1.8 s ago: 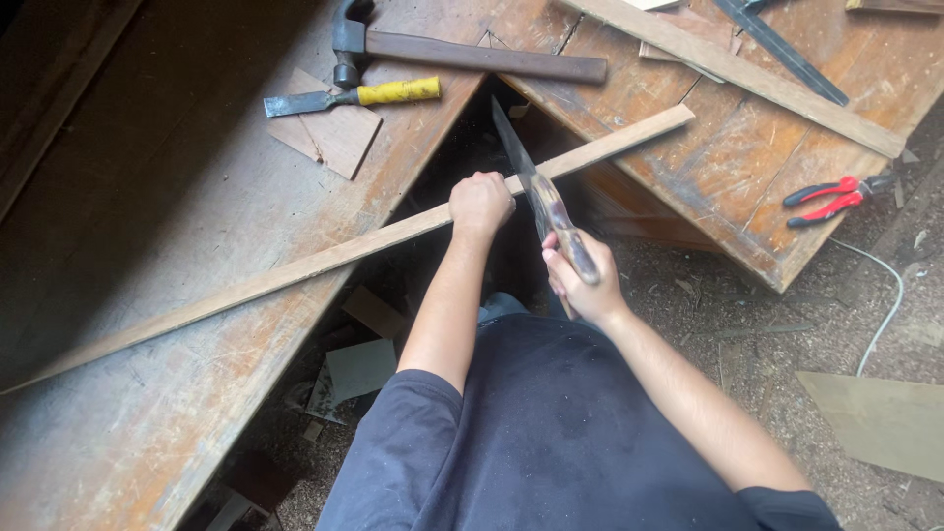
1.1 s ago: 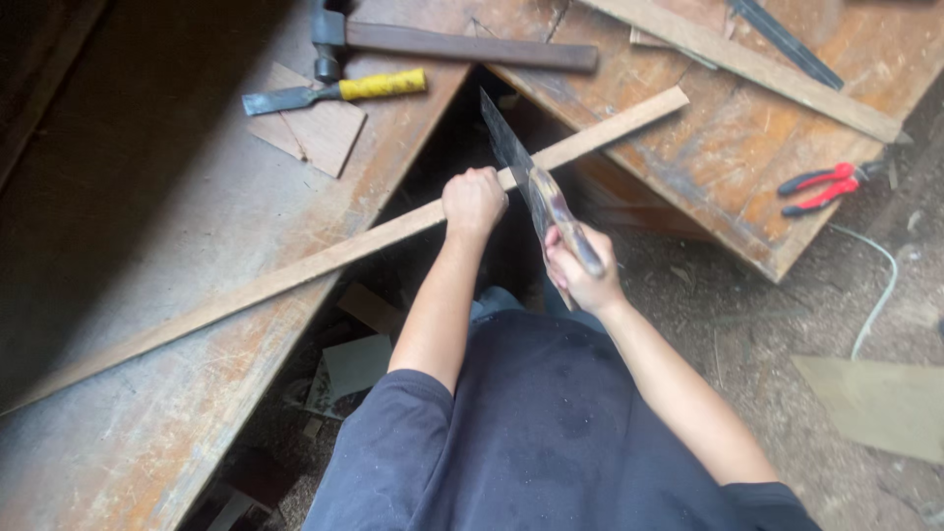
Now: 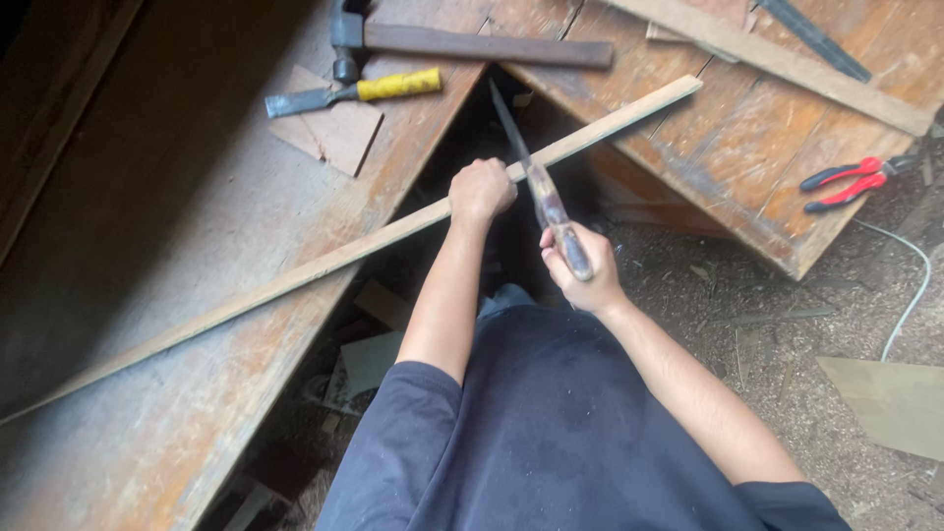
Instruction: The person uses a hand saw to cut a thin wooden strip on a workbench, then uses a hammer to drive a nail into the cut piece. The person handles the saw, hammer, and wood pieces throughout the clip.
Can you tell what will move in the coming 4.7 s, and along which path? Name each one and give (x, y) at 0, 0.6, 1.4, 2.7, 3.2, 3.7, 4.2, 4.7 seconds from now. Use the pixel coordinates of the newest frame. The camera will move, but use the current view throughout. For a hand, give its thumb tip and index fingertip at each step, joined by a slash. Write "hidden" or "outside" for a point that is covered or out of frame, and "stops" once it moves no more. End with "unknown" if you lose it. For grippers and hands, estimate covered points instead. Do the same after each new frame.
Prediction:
hand saw: (537, 180) (614, 301) (615, 308) (535, 193) (571, 250) (535, 190) (576, 259) (526, 192)
right hand: (547, 253)/(545, 248) (647, 411)/(645, 401) (638, 413)/(636, 401) (550, 262)/(547, 258) (593, 343)/(590, 335) (550, 259)/(547, 253) (605, 358)/(602, 349) (541, 270)/(538, 262)

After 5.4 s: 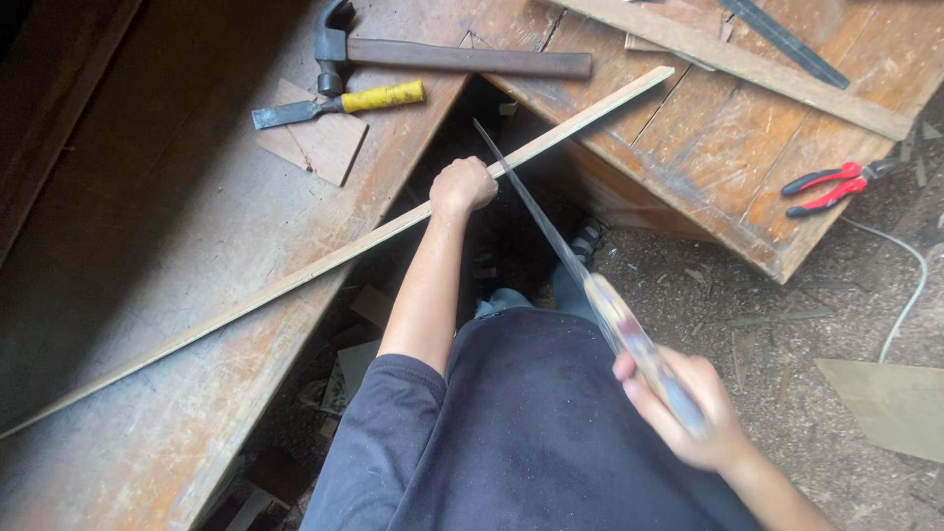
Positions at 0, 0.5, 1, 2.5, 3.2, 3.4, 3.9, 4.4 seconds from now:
hand saw: (592, 283) (538, 222) (592, 307) (541, 235) (541, 214) (561, 256) (526, 215) (559, 281)
right hand: (624, 383)/(618, 372) (559, 310)/(555, 303) (621, 412)/(615, 399) (563, 330)/(559, 319) (569, 301)/(563, 293) (587, 362)/(583, 350) (545, 290)/(542, 291) (586, 391)/(584, 378)

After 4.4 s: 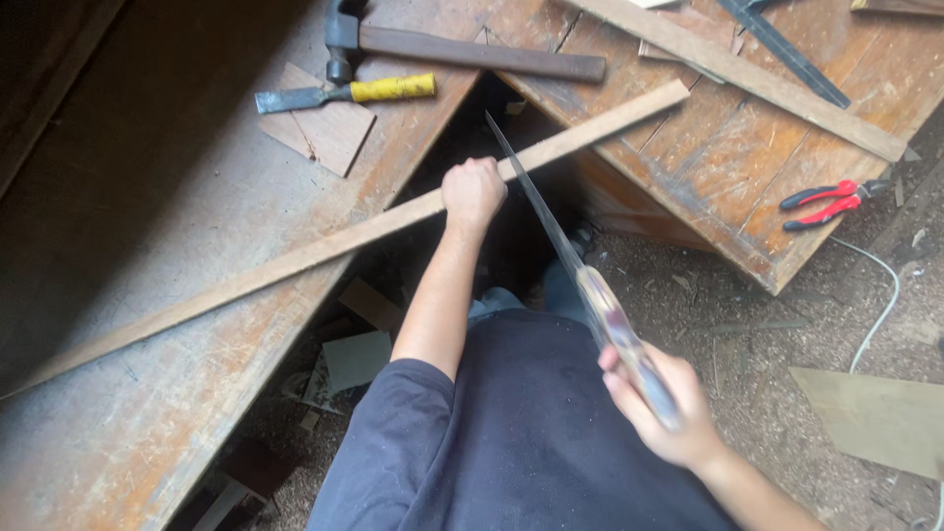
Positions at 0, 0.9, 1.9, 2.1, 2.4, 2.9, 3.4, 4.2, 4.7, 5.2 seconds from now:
hand saw: (584, 274) (579, 263) (574, 210) (601, 237) (612, 231) (532, 198) (458, 110) (375, 94) (381, 90) (392, 84)
long thin wooden strip: (342, 242) (341, 248) (241, 290) (233, 290) (219, 294) (187, 288) (226, 252) (209, 276) (243, 251) (254, 253)
left hand: (489, 176)/(491, 179) (487, 173)/(489, 177) (460, 169)/(457, 166) (455, 171)/(441, 163) (444, 166)/(436, 147) (404, 149)/(402, 114) (429, 119)/(413, 112) (443, 117)/(412, 121) (441, 123)/(406, 117) (437, 137)/(407, 117)
right hand: (609, 384)/(607, 371) (606, 358)/(603, 347) (606, 298)/(606, 294) (650, 326)/(650, 322) (659, 331)/(659, 324) (569, 289)/(566, 280) (554, 185)/(546, 173) (494, 88)/(471, 79) (538, 116)/(511, 89) (548, 180)/(536, 141)

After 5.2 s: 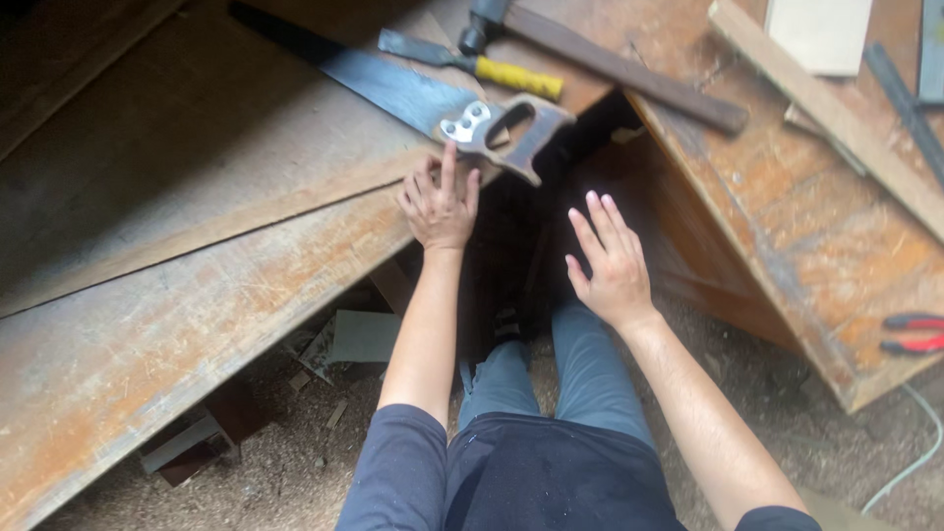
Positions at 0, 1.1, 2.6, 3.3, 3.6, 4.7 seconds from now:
hand saw: (420, 100) (420, 100) (420, 100) (420, 100) (420, 100) (462, 60)
short cut wooden piece: (507, 277) (507, 277) (673, 375) (828, 215) (839, 166) (692, 93)
left hand: (474, 172)/(448, 141) (483, 372)/(473, 354) (609, 418)/(618, 391) (755, 282)/(768, 239) (770, 236)/(780, 193) (628, 119)/(645, 82)
right hand: (574, 259)/(575, 214) (504, 388)/(510, 367) (645, 383)/(645, 366) (803, 243)/(818, 209) (871, 180)/(899, 140) (751, 97)/(743, 71)

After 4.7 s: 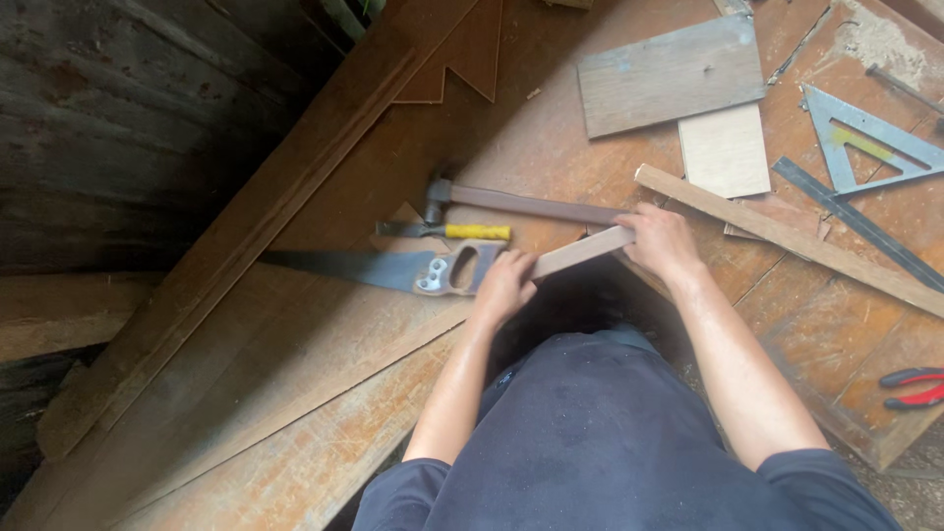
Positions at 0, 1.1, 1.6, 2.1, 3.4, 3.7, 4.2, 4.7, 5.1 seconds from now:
hand saw: (392, 270) (350, 290) stops
short cut wooden piece: (578, 252) (624, 258) (635, 243) (616, 244) (610, 224) (581, 223) (568, 241) (522, 254) (522, 254)
medium-length wooden strip: (789, 239) (797, 293) (775, 315) (781, 325) (761, 312) (681, 319) (716, 331) (710, 325) (709, 325)
claw hammer with wooden handle: (524, 204) (524, 204) (524, 204) (524, 204) (524, 204) (524, 204) (524, 204) (469, 171) (495, 167)
left hand: (530, 286)/(535, 254) (595, 308)/(600, 273) (633, 305)/(630, 269) (615, 301)/(609, 268) (587, 279)/(588, 242) (562, 268)/(563, 232) (561, 240)/(552, 207) (545, 200)/(549, 175) (563, 209)/(580, 180)
right hand: (630, 243)/(618, 223) (718, 270)/(727, 243) (696, 296)/(701, 274) (707, 295)/(714, 271) (669, 279)/(681, 262) (633, 278)/(648, 260) (637, 282)/(650, 260) (623, 267)/(633, 257) (614, 221)/(625, 169)

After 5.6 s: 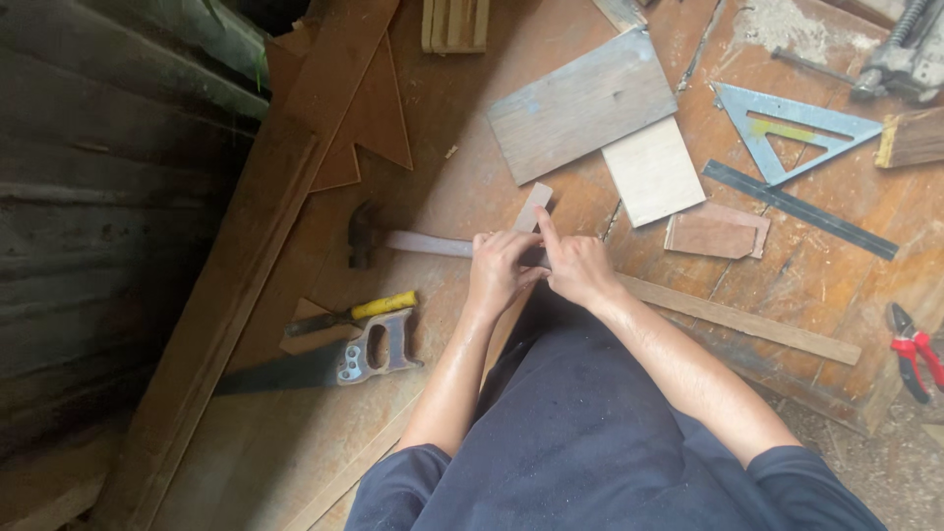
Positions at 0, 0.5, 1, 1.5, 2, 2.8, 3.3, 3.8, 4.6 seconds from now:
claw hammer with wooden handle: (450, 246) (588, 257) (688, 259) (702, 244) (701, 211) (707, 135) (686, 89) stops
small clear plastic bag: hidden outside outside outside outside outside outside (570, 17) outside
left hand: (546, 279)/(540, 243) (639, 282)/(637, 265) (710, 292)/(731, 265) (733, 235)/(739, 219) (724, 167)/(705, 167) (699, 122)/(694, 116) outside outside outside
right hand: (543, 268)/(541, 212) (694, 288)/(682, 274) (791, 327)/(790, 305) (744, 286)/(754, 257) (716, 235)/(723, 208) (693, 161)/(701, 125) outside outside outside

